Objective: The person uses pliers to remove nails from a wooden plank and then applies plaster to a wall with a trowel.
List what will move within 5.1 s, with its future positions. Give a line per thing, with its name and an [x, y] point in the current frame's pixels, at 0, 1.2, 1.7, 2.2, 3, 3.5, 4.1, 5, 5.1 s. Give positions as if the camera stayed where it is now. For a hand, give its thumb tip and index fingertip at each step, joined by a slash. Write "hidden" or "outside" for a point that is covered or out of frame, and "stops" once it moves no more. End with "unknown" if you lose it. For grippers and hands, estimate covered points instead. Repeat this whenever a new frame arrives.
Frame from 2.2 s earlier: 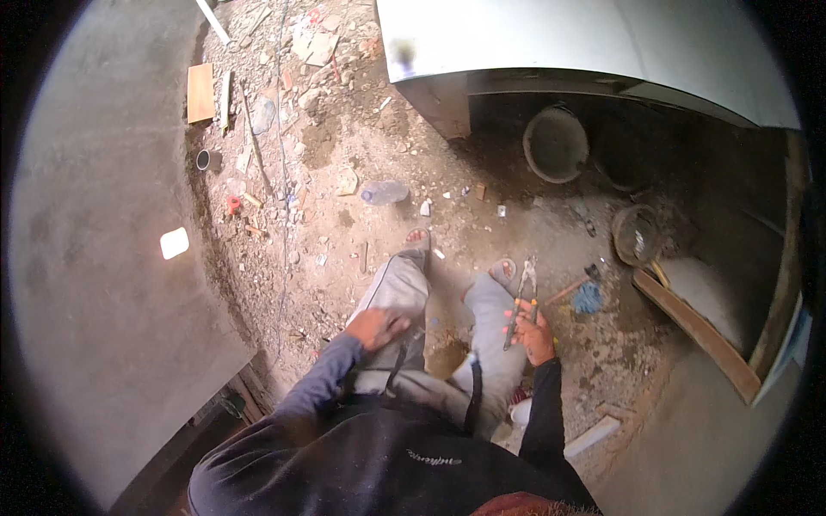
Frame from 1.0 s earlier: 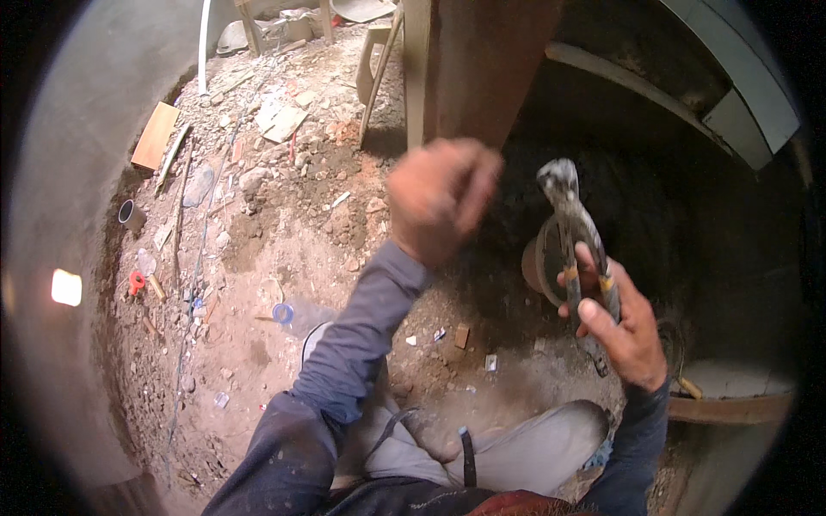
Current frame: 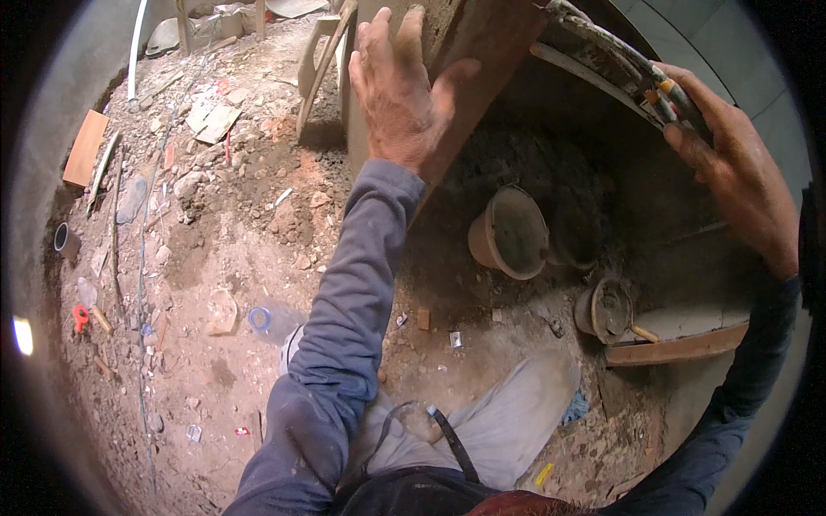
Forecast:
metal pincer pliers with yellow bands: [639, 80] [629, 60] [657, 127] [687, 250] [576, 236] [484, 291] [484, 305] [472, 312] [473, 314]
wooden plank with nails: [465, 84] [479, 95] [491, 82] [587, 174] [351, 229] [289, 199] [290, 201] [283, 172] [285, 168]
left hand: [481, 72]/[419, 10] [471, 72]/[411, 19] [488, 86]/[457, 74] [603, 184]/[589, 162] [285, 97]/[244, 8] [178, 77]/[238, 41] [221, 69]/[265, 51] [243, 90]/[294, 72] [243, 95]/[298, 70]
right hand: [675, 130]/[658, 72] [659, 98]/[638, 48] [696, 189]/[679, 113] [682, 299]/[693, 241] [572, 257]/[572, 224] [500, 314]/[490, 285] [509, 328]/[493, 304] [497, 332]/[483, 308] [498, 333]/[484, 310]

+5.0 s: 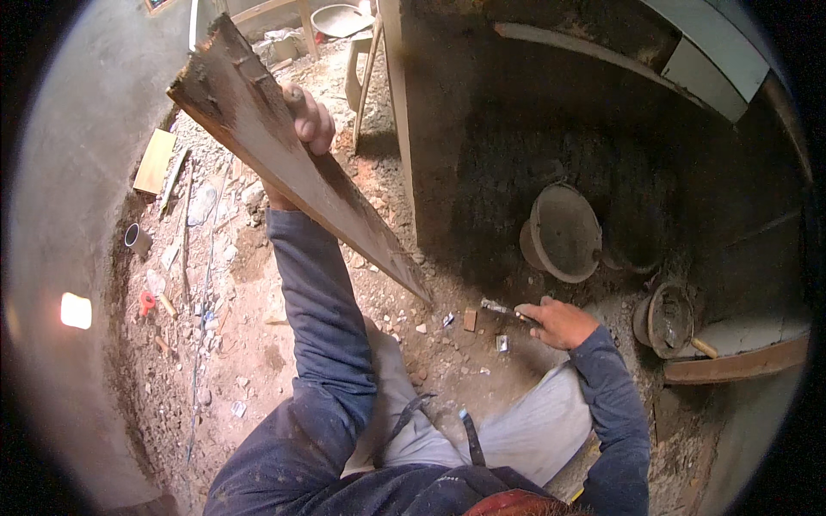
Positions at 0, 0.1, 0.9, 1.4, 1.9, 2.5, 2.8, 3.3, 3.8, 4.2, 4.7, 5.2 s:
metal pincer pliers with yellow bands: [511, 312] [512, 314] [520, 316] [517, 314] [520, 315] [520, 313] [523, 306] [363, 286] [232, 313] [240, 352] [251, 302] [245, 283]
wooden plank with nails: [294, 170] [296, 168] [318, 175] [311, 165] [309, 177] [262, 168] [229, 193] [174, 347] [199, 383] [204, 387] stops
left hand: [259, 114]/[295, 96] [261, 118]/[299, 94] [281, 98]/[314, 85] [275, 103]/[310, 96] [246, 108]/[289, 102] [147, 109]/[175, 96] [139, 170]/[158, 151] [122, 364]/[132, 363] [161, 403]/[175, 409] [164, 407]/[179, 414] stops
right hand: [536, 334]/[523, 309] [536, 336]/[524, 311] [544, 339]/[532, 313] [542, 338]/[529, 312] [544, 338]/[532, 313] [545, 336]/[531, 309] [546, 327]/[540, 300] [363, 331]/[356, 290] [236, 325]/[237, 318] [250, 350]/[242, 334] [260, 329]/[259, 311] [253, 329]/[254, 310]

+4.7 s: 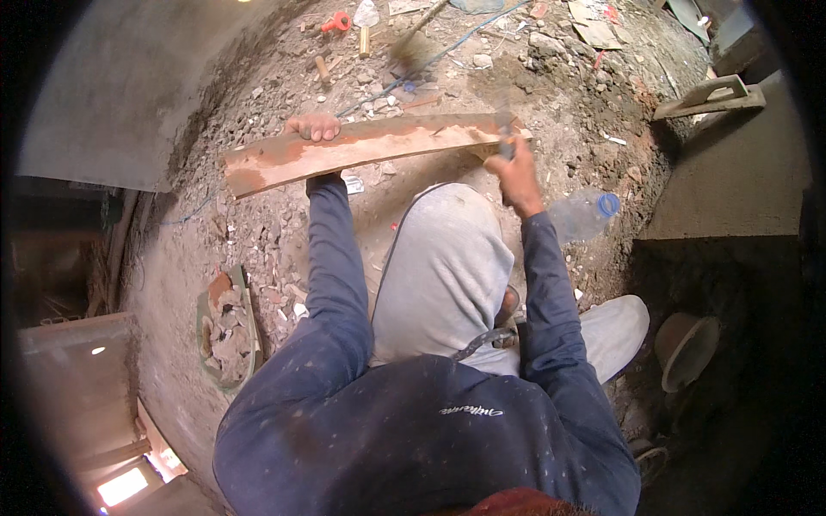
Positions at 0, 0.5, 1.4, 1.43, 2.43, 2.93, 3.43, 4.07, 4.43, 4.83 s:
metal pincer pliers with yellow bands: [505, 132] [525, 115] [465, 172] [475, 172] [524, 165] [451, 185] [437, 190] [497, 163] [522, 118] [639, 127]
wooden plank with nails: [361, 142] [364, 150] [312, 197] [313, 197] [310, 193] [305, 180] [291, 185] [262, 171] [215, 107] [329, 88]
left hand: [284, 123]/[299, 144] [290, 130]/[302, 152] [207, 195]/[226, 206] [208, 195]/[227, 207] [213, 180]/[227, 195] [195, 162]/[220, 177] [203, 151]/[230, 167] [209, 202]/[212, 141] [183, 99]/[178, 76] outside
right hand: [488, 160]/[499, 144] [486, 155]/[504, 141] [481, 195]/[488, 184] [483, 195]/[490, 183] [496, 187]/[507, 182] [471, 205]/[478, 192] [482, 208]/[492, 200] [503, 202]/[507, 192] [519, 158]/[521, 136] [544, 91]/[565, 62]

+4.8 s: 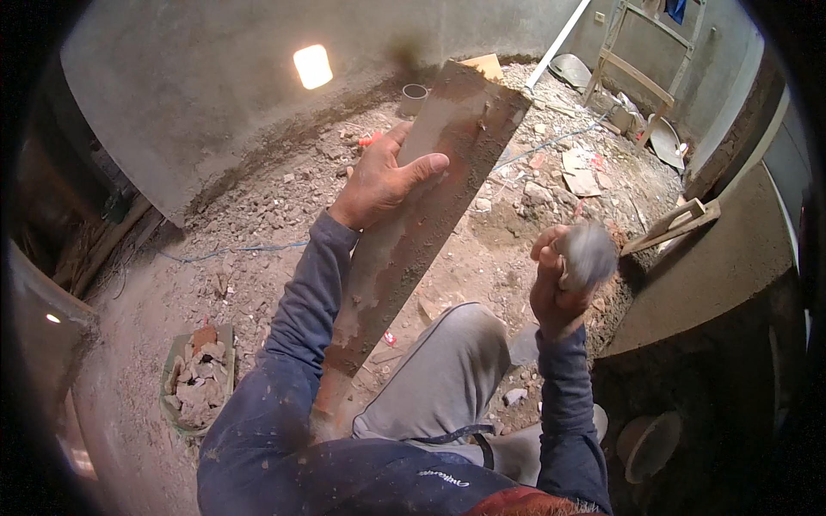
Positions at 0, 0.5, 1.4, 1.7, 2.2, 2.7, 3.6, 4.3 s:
metal pincer pliers with yellow bands: [583, 258] [522, 217] [543, 230] [563, 270] [551, 257] [546, 237] [521, 253] [533, 268]
wooden plank with nails: [407, 213] [422, 253] [432, 258] [421, 219] [433, 190] [459, 210] [446, 244] [479, 231]
left hand: [449, 159]/[438, 126] [465, 190]/[464, 174] [465, 216]/[467, 196] [438, 148]/[443, 170] [472, 143]/[459, 174] [480, 178]/[485, 207] [437, 270]/[467, 220] [457, 257]/[490, 210]
right hand: [530, 239]/[545, 222] [534, 253]/[543, 241] [549, 258]/[556, 252] [556, 286]/[543, 279] [563, 292]/[550, 246] [556, 269]/[548, 225] [548, 268]/[544, 249] [534, 293]/[530, 268]

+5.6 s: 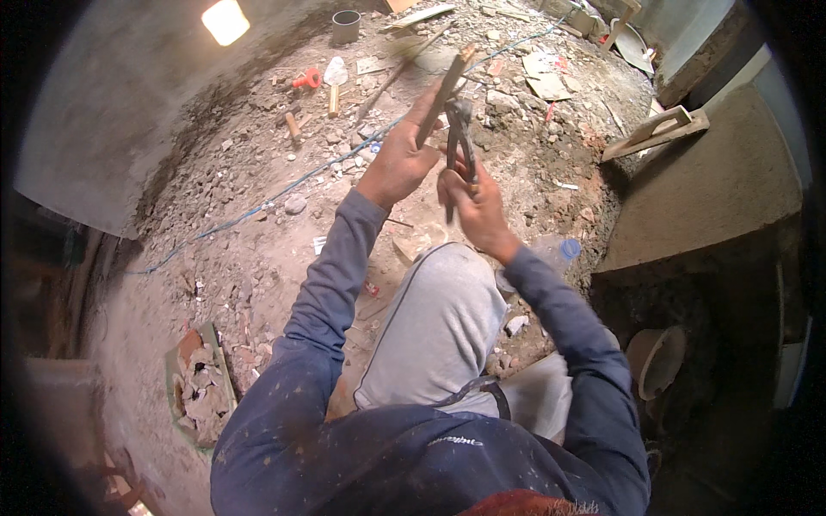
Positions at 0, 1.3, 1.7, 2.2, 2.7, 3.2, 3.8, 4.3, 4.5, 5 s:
metal pincer pliers with yellow bands: [460, 155] [556, 153] [556, 160] [567, 178] [569, 188] [560, 183] [584, 235] [567, 243] [559, 229] [502, 185]
wooden plank with nails: [439, 103] [464, 144] [464, 152] [480, 169] [491, 173] [471, 188] [485, 181] [473, 173] [473, 175] [435, 141]
left hand: [428, 154]/[442, 84] [446, 189]/[471, 125] [451, 191]/[474, 144] [454, 197]/[487, 141] [454, 202]/[492, 144] [441, 229]/[482, 167] [448, 222]/[492, 166] [442, 219]/[481, 156] [445, 219]/[483, 157] [426, 181]/[451, 119]
right hand: [443, 181]/[441, 164] [573, 188]/[560, 158] [580, 198]/[559, 151] [588, 216]/[561, 161] [593, 224]/[569, 164] [592, 186]/[566, 157] [593, 257]/[585, 244] [572, 270]/[558, 238] [561, 249]/[545, 225] [484, 196]/[482, 201]

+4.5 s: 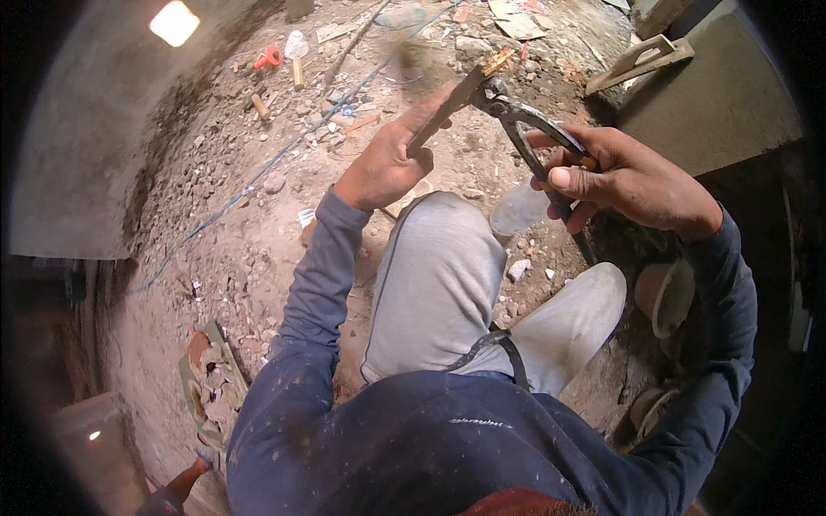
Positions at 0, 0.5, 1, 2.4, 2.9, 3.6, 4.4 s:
metal pincer pliers with yellow bands: [549, 152] [479, 115] [431, 151] hidden [429, 202] [432, 210] [449, 201]
wooden plank with nails: [445, 110] [399, 81] [318, 141] [466, 142] [403, 102] [419, 132] [414, 110]
left hand: [423, 161]/[453, 89] [396, 125]/[413, 56] [321, 68]/[328, 23] [480, 179]/[497, 97] [415, 141]/[414, 67] [425, 145]/[431, 89] [417, 145]/[404, 62]
right hand: [554, 172]/[533, 151] [460, 129]/[460, 136] [429, 166]/[427, 159] [448, 211]/[435, 192] [421, 209]/[420, 205] [417, 217]/[424, 220] [435, 209]/[443, 214]

